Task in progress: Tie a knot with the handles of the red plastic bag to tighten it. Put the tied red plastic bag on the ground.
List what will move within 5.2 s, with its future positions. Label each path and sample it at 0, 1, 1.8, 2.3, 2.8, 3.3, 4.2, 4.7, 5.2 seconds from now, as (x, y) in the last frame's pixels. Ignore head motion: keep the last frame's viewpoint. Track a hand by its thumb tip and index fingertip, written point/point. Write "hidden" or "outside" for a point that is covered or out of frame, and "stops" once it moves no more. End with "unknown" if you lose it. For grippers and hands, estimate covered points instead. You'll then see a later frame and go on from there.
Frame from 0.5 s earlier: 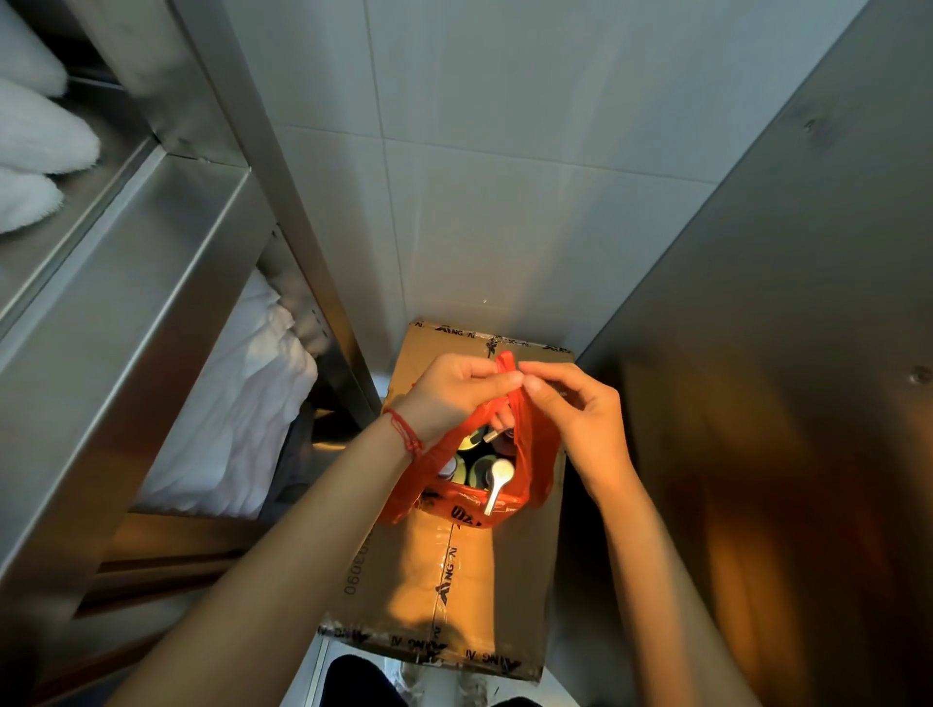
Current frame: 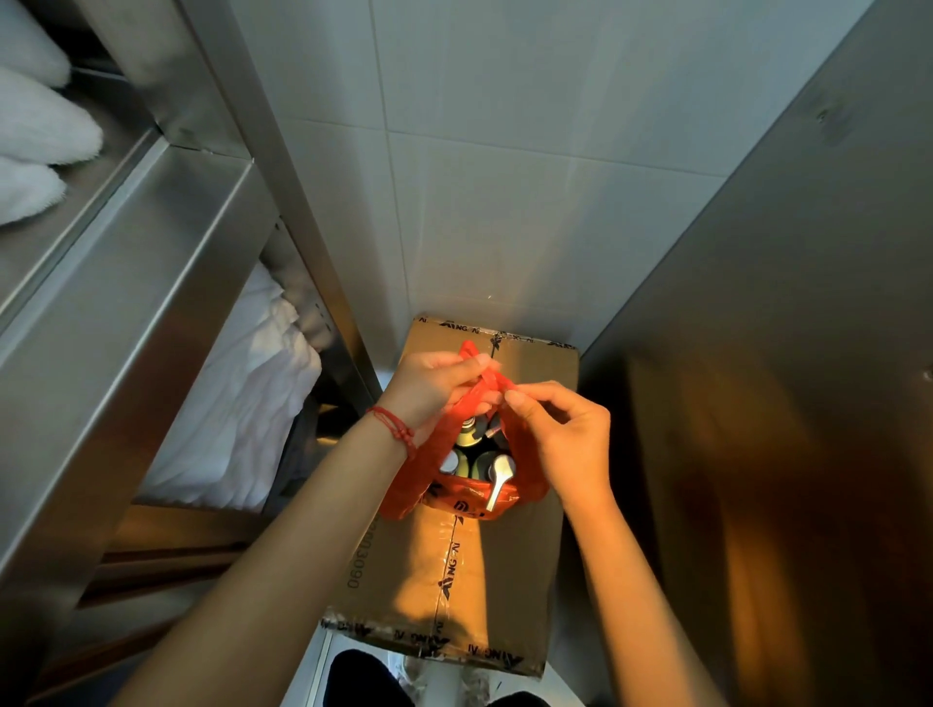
red plastic bag with bottles: (475, 455) (470, 450) (467, 450) (463, 448) (472, 457) (471, 492) outside outside hidden
left hand: (488, 358)/(499, 367) (498, 370)/(508, 373) (403, 404)/(409, 402) (442, 371)/(450, 365) (498, 369)/(513, 364) (503, 368)/(516, 377) outside outside unknown
right hand: (507, 394)/(504, 389) (504, 383)/(497, 399) (566, 414)/(569, 417) (556, 375)/(557, 382) (497, 358)/(497, 341) (476, 431)/(467, 433) outside outside unknown

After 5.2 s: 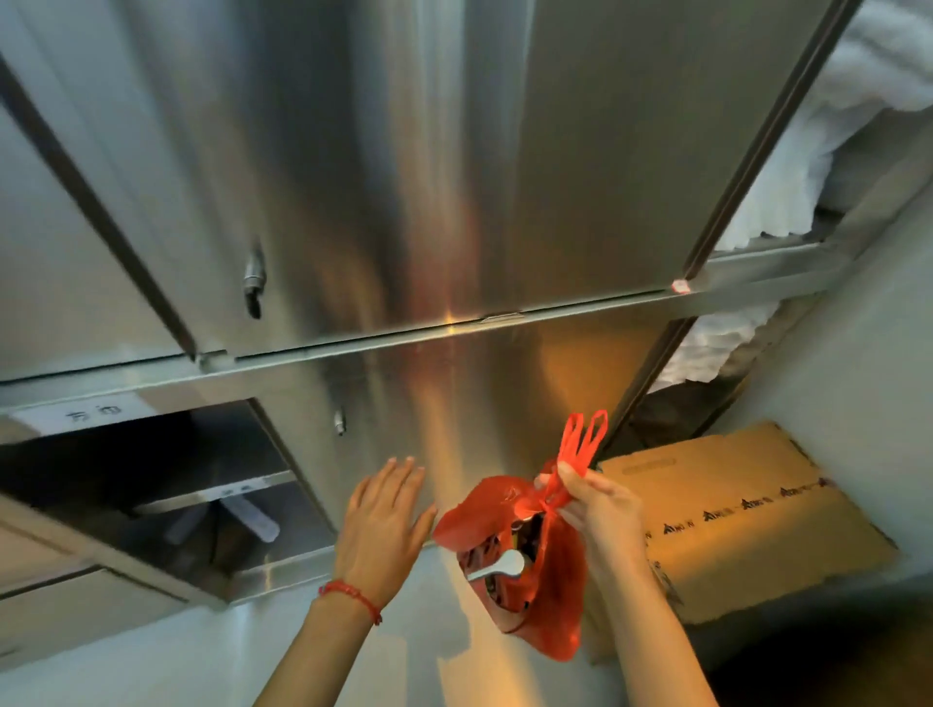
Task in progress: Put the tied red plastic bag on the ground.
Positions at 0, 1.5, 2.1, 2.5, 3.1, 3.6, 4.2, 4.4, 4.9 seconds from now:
red plastic bag with bottles: (520, 551) outside outside outside outside outside outside outside outside
right hand: (554, 463)/(547, 473) outside outside outside outside outside outside outside outside

